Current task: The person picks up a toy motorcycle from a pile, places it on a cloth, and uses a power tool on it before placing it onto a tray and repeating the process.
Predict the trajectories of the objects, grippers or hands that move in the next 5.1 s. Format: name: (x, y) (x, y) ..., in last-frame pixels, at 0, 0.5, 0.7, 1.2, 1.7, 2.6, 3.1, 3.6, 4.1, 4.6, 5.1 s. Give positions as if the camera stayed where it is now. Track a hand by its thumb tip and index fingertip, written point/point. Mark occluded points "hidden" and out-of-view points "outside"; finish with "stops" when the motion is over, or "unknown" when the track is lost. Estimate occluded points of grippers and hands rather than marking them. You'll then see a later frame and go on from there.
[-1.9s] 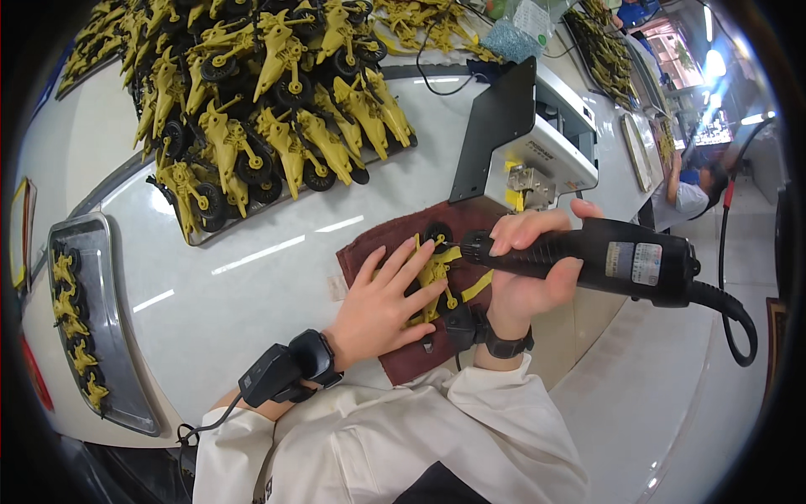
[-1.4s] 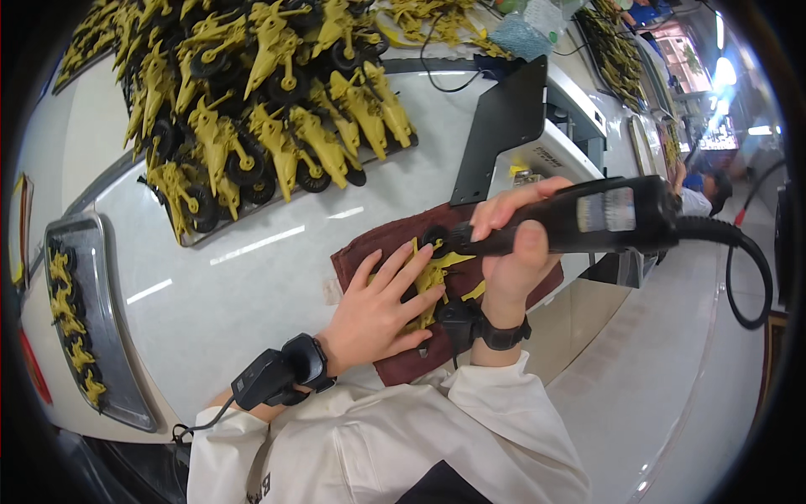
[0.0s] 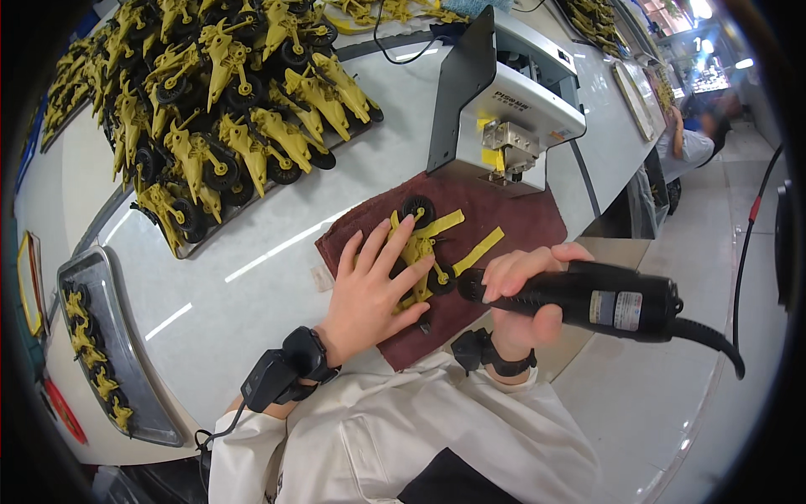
black electric screwdriver: (577, 297) (561, 307) (659, 247) (600, 297) (538, 349) (613, 260) (587, 232) (587, 253) (584, 265) (586, 258) (591, 245)
yellow toy motorcycle: (418, 255) (414, 253) (418, 256) (416, 254) (413, 257) (345, 269) (74, 311) (50, 310) stops
yellow toy motorcycle: (199, 161) (199, 161) (199, 161) (199, 161) (199, 161) (199, 161) (199, 161) (200, 161) (186, 178) (210, 175) (409, 256)
left hand: (420, 307)/(430, 261) (417, 306)/(429, 260) (422, 306)/(431, 261) (422, 304)/(422, 258) (420, 305)/(422, 260) (362, 313)/(346, 252) (88, 302)/(55, 290) (204, 190)/(193, 131) (187, 217)/(198, 173) (214, 220)/(218, 177) (413, 300)/(405, 246)
right hand: (558, 323)/(566, 241) (520, 335)/(530, 257) (660, 258)/(665, 171) (588, 348)/(598, 228) (471, 370)/(495, 290) (645, 260)/(641, 216) (591, 211)/(597, 189) (590, 240)/(594, 211) (578, 262)/(588, 220) (581, 250)/(585, 216) (592, 235)/(586, 210)

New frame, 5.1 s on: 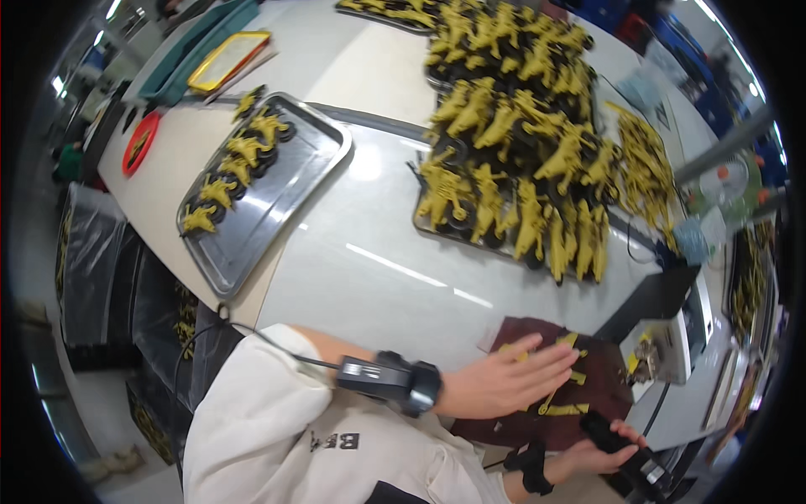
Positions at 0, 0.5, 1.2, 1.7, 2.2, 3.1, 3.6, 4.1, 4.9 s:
black electric screwdriver: (626, 454) (630, 443) (630, 449) (658, 482) (689, 417) (637, 415) (659, 460) (654, 448) (635, 430)
yellow toy motorcycle: (249, 102) (241, 103) (267, 122) (287, 129) stops
left hand: (520, 398)/(557, 365) (248, 93)/(217, 82) (266, 137)/(245, 111) (510, 402)/(559, 352) (510, 407)/(552, 355) (511, 408)/(538, 383) stops
right hand: (634, 446)/(642, 431) (644, 433)/(638, 424) (640, 437)/(656, 428) outside/(700, 449) (685, 467)/(707, 382) (616, 467)/(644, 381) outside/(698, 430) (652, 495)/(697, 404) (617, 487)/(662, 388)

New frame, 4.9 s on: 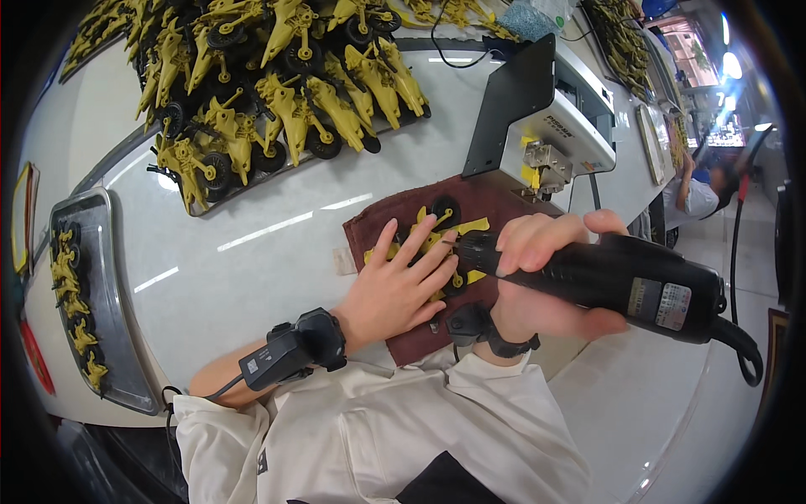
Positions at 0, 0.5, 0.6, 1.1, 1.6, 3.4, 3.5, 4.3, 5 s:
black electric screwdriver: (598, 280) (568, 248) (640, 268) (618, 213) (662, 191) (606, 306) (603, 308) (661, 281) (600, 331)
right hand: (619, 359)/(602, 208) (563, 332)/(537, 193) (659, 354)/(654, 207) (649, 223)/(617, 168) (689, 193)/(656, 146) (598, 361)/(606, 239) (595, 360)/(604, 241) (675, 303)/(676, 221) (590, 394)/(608, 265)

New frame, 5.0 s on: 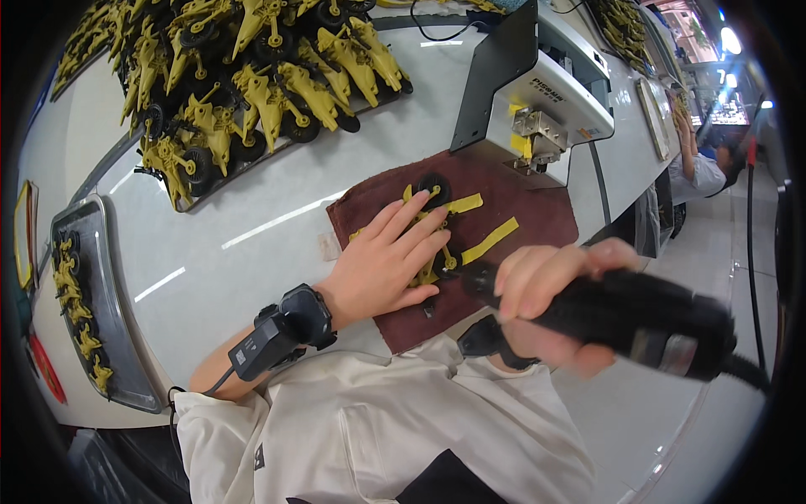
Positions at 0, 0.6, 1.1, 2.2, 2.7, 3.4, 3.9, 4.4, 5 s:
black electric screwdriver: (604, 312) (573, 311) (585, 294) (594, 189) (648, 237) (628, 271) (593, 240) (588, 258) (648, 222)
yellow toy motorcycle: (429, 233) (437, 229) (440, 228) (66, 281) stops
yellow toy motorcycle: (259, 19) (259, 19) (259, 19) (259, 19) (244, 114) (428, 236) stops
left hand: (428, 288)/(447, 235) (431, 277)/(452, 227) (441, 269)/(452, 208) (212, 114)/outside (308, 160)/(262, 36) (432, 289)/(442, 232) (432, 291)/(437, 244) (431, 289)/(435, 244) (434, 287)/(448, 237)
right hand: (595, 386)/(610, 235) (501, 358)/(513, 260) (660, 332)/(653, 254) (560, 197)/(589, 150) (658, 278)/(659, 181) (645, 332)/(642, 183) (603, 308)/(586, 167) (562, 322)/(572, 201) (670, 288)/(643, 148)

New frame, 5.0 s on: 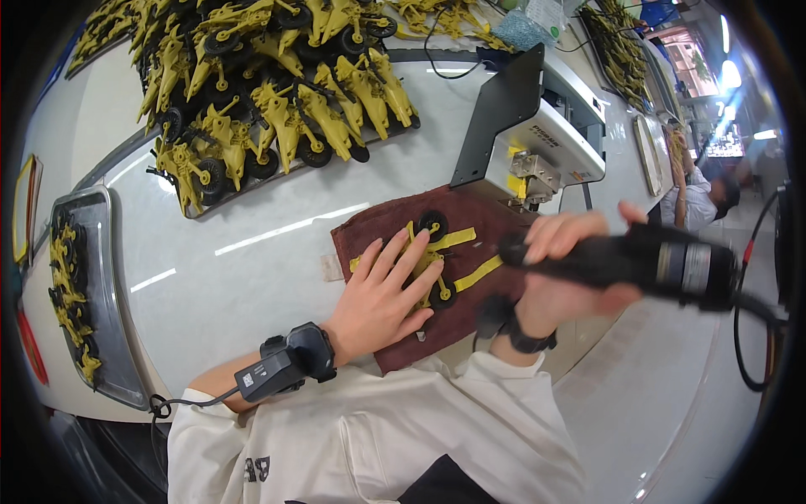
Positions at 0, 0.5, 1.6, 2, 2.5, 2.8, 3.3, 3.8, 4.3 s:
black electric screwdriver: (623, 261) (548, 251) (593, 261) (559, 203) (663, 224) (621, 275) (563, 330) (637, 295) (589, 321)
right hand: (640, 319)/(625, 193) (536, 309)/(516, 186) (614, 309)/(601, 190) (558, 231)/(537, 154) (684, 244)/(667, 172) (635, 326)/(626, 218) (544, 381)/(562, 273) (647, 354)/(654, 230) (592, 381)/(608, 243)

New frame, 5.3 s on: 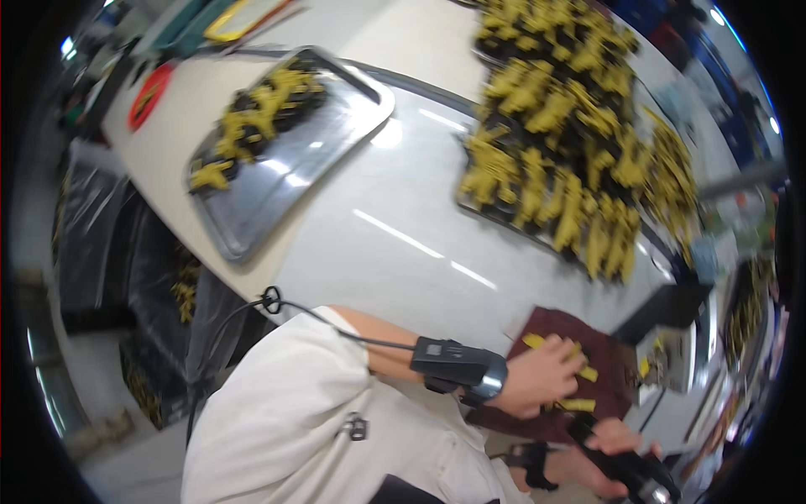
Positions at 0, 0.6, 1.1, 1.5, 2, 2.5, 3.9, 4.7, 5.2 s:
black electric screwdriver: (626, 464) (646, 445) (634, 481) (685, 455) (711, 403) (703, 402) (671, 378) (649, 436) (648, 403)
yellow toy motorcycle: (563, 368) (206, 170) (215, 166) stops
yellow toy motorcycle: (582, 103) (582, 103) (581, 107) (582, 356) (554, 366) stops
left hand: (534, 400)/(565, 380) (198, 179)/(178, 148) (561, 121)/(601, 104) (549, 339)/(584, 344) (517, 400)/(579, 355) (531, 396)/(575, 352) (526, 393)/(569, 355) (528, 393)/(583, 342) (529, 390)/(578, 345)
right hand: (620, 496)/(645, 442) (659, 463)/(670, 424) (641, 502)/(664, 459) (690, 476)/(715, 441) (718, 381)/(733, 383) (713, 385)/(729, 375) (655, 376)/(671, 339) (636, 460)/(677, 403) (621, 398)/(648, 355)

